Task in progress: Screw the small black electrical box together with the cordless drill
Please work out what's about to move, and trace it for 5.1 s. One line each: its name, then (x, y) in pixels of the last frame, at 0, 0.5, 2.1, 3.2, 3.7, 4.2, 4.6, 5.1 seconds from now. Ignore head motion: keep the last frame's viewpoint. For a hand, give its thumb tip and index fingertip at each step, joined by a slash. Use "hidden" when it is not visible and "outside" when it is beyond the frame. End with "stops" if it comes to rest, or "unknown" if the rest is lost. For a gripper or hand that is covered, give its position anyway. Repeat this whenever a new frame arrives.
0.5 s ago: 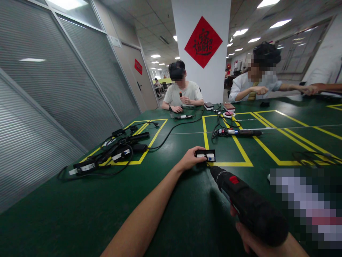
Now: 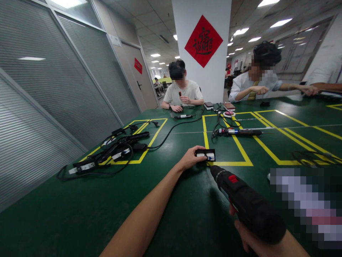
right hand: (215, 227)/(216, 215) (213, 223)/(215, 214) (220, 222)/(214, 210) (213, 225)/(224, 252) (215, 225)/(221, 242) (215, 223)/(208, 222) (212, 227)/(226, 254) (216, 225)/(223, 250)

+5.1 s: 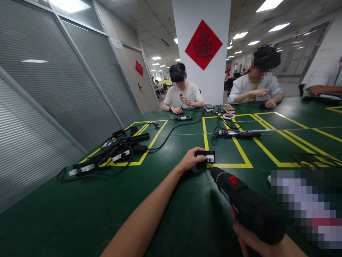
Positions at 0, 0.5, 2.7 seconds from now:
right hand: (216, 228)/(223, 254) (217, 226)/(214, 228) unknown

